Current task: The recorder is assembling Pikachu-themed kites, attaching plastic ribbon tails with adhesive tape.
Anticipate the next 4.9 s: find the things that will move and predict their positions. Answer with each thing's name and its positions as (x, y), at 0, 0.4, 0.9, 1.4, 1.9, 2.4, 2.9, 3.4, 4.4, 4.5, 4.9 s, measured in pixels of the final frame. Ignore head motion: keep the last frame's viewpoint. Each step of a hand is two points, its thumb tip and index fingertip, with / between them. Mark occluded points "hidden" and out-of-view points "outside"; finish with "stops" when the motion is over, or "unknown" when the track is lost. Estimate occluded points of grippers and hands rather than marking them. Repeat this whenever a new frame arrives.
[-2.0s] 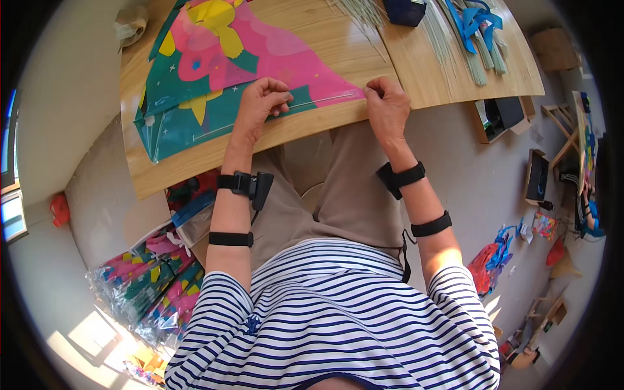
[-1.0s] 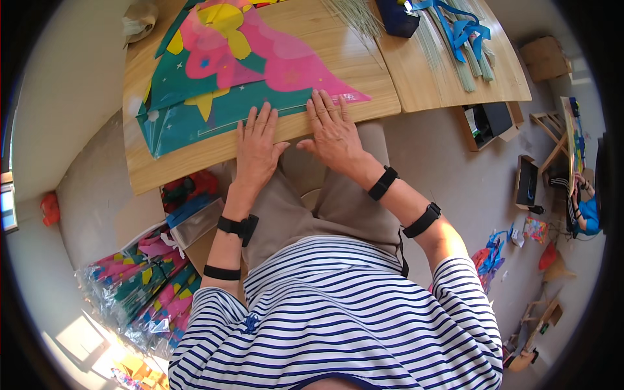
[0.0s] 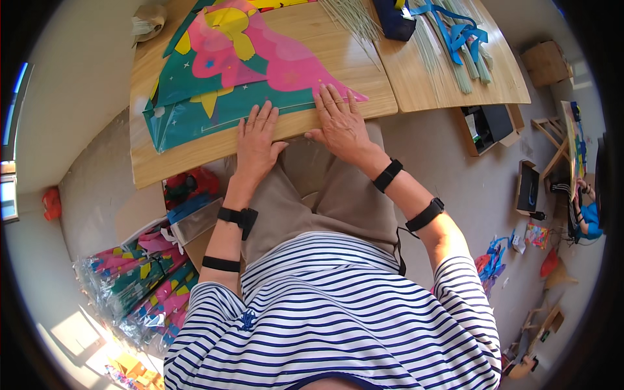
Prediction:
left hand: (283, 144)/(276, 109) (282, 145)/(277, 109) (285, 147)/(275, 110) (228, 162)/(206, 132) (306, 150)/(299, 116) (349, 144)/(349, 110) (350, 144)/(348, 109) (350, 144)/(349, 112) (342, 148)/(336, 120) (330, 155)/(325, 128) (323, 163)/(317, 138)
right hand: (308, 132)/(320, 93) (339, 126)/(352, 89) (309, 135)/(315, 95) (314, 138)/(316, 97) (342, 97)/(347, 82) (353, 91)/(359, 88) (358, 92)/(360, 90) (343, 92)/(357, 87) (409, 14)/(412, 17) (405, 13)/(408, 18) (409, 23)/(407, 26)

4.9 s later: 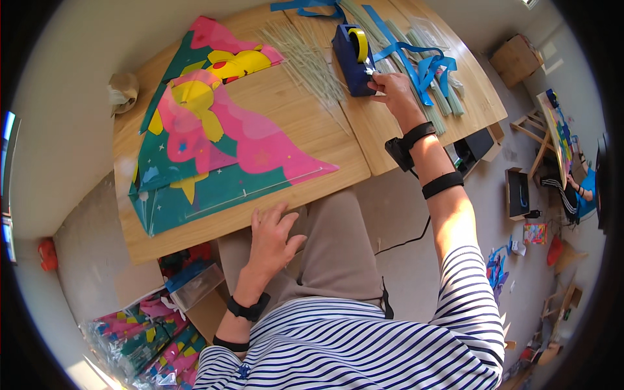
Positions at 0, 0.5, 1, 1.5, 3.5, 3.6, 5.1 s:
left hand: (302, 238)/(294, 216) (286, 242)/(277, 222) (268, 243)/(259, 225) (268, 244)/(260, 228) (265, 232)/(256, 224) (265, 232)/(256, 224) (267, 229)/(257, 219)
right hand: (374, 72)/(373, 75) (375, 78)/(372, 83) (373, 80)/(372, 79) (374, 79)/(375, 77) (247, 180)/(249, 182) (247, 180)/(249, 182) (249, 180)/(253, 174)

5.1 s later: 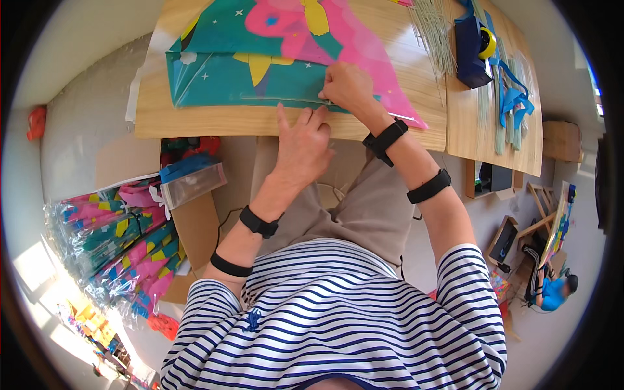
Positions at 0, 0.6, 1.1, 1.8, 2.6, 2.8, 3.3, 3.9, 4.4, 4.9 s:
left hand: (327, 150)/(324, 134) (322, 152)/(316, 139) (319, 154)/(311, 143) (319, 154)/(311, 145) (327, 153)/(317, 145) (329, 152)/(320, 145) (327, 157)/(318, 148) (337, 157)/(331, 142) (338, 152)/(335, 135) (339, 151)/(337, 134)
right hand: (325, 91)/(334, 86) (486, 68)/(489, 73) (487, 68)/(485, 69) (483, 81)/(475, 83) (480, 76)/(481, 77) (480, 88)/(480, 90) (366, 86)/(368, 82) (343, 92)/(344, 92) unknown

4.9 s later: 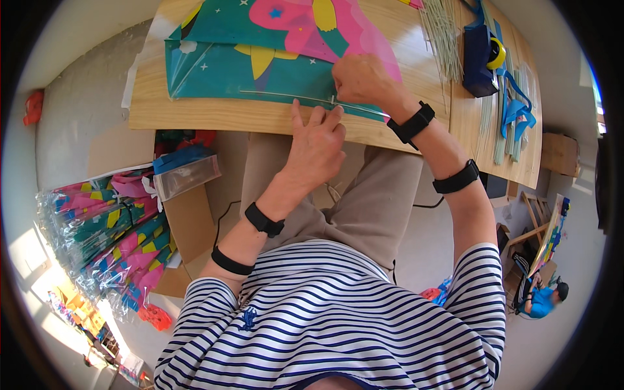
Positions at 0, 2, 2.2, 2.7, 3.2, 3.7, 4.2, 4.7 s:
Pikachu kite, teal and pink: (289, 47) (225, 14) (249, 8) (240, 35) (262, 35) (264, 36) (271, 36) (265, 37)
blue plastic ribbon: (513, 111) (513, 111) (513, 111) (513, 111) (513, 111) (513, 111) (522, 91) (520, 156)
blue plastic ribbon: hidden hidden hidden hidden hidden hidden (523, 92) (499, 158)
blue plastic ribbon: hidden hidden hidden hidden hidden hidden (523, 92) (499, 158)
left hand: (337, 153)/(336, 135) (128, 127)/(121, 108) (116, 76)/(113, 66) (151, 42)/(144, 33) (208, 100)/(199, 79) (244, 116)/(241, 98) (260, 118)/(260, 96) (391, 159)/(403, 138)
right hand: (346, 85)/(347, 80) (509, 63)/(496, 43) (434, 30)/(433, 27) (356, 44)/(360, 47) (481, 109)/(487, 108) (494, 109)/(500, 111) (520, 107)/(522, 107) (406, 196)/(416, 185)

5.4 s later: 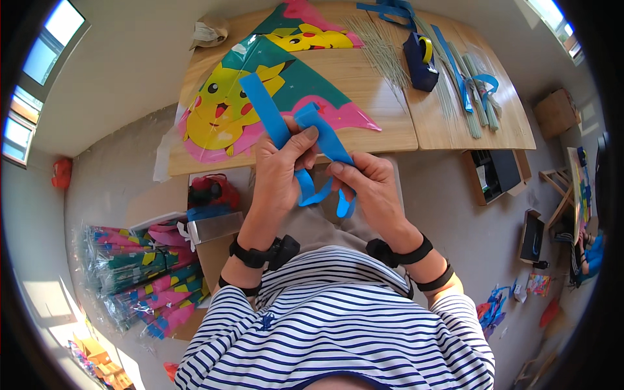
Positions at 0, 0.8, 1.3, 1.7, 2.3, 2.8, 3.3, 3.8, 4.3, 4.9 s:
blue plastic ribbon: (273, 119) (235, 60) (243, 119) (251, 118) (246, 114) (269, 89) (372, 30) (368, 35) stops
blue plastic ribbon: (324, 136) (359, 167) (337, 156) (347, 171) (360, 177) (357, 174) (357, 172) (376, 135) (347, 150) (345, 149)
blue plastic ribbon: (336, 154) (361, 197) (344, 160) (341, 183) (353, 186) (358, 179) (357, 173) (375, 139) (355, 169) (356, 168)
left hand: (311, 126)/(307, 131) outside (242, 103)/(232, 94) (253, 119)/(239, 100) (242, 105)/(234, 97) (266, 81)/(261, 79) (370, 18)/(355, 10) (352, 139)/(352, 148) (352, 154)/(347, 146) (342, 158)/(337, 150)
right hand: (334, 167)/(338, 181) (358, 165)/(365, 175) (352, 169)/(356, 180) (351, 179)/(353, 189) (363, 183)/(364, 193) (360, 182)/(362, 193) (358, 181)/(362, 192) (373, 144)/(366, 154) (354, 170)/(352, 178) (356, 165)/(351, 174)

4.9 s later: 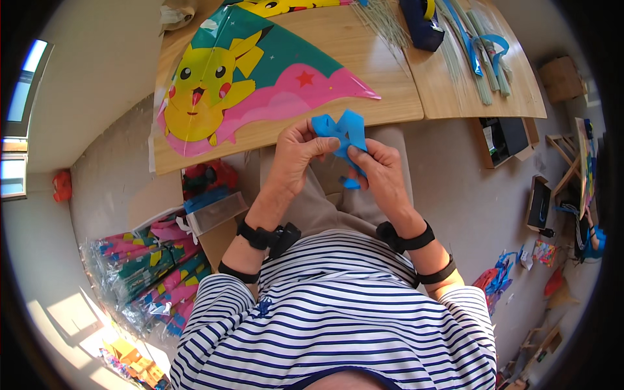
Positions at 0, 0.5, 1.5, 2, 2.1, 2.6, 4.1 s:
blue plastic ribbon: (337, 131) (327, 132) (307, 131) (279, 88) (265, 72) (231, 30) (222, 45)
blue plastic ribbon: (353, 152) (355, 154) (359, 157) (386, 168) (372, 154) (307, 104) (368, 133)
left hand: (335, 142)/(328, 132) (329, 136)/(322, 127) (280, 114)/(273, 108) (200, 50)/(195, 50) (184, 39)/(180, 40) (255, 88)/(257, 91) (354, 106)/(347, 96)
right hand: (352, 148)/(348, 158) (351, 148)/(345, 153) (352, 158)/(352, 166) (377, 148)/(376, 155) (353, 125)/(352, 133) (292, 76)/(291, 80) (368, 140)/(369, 144)

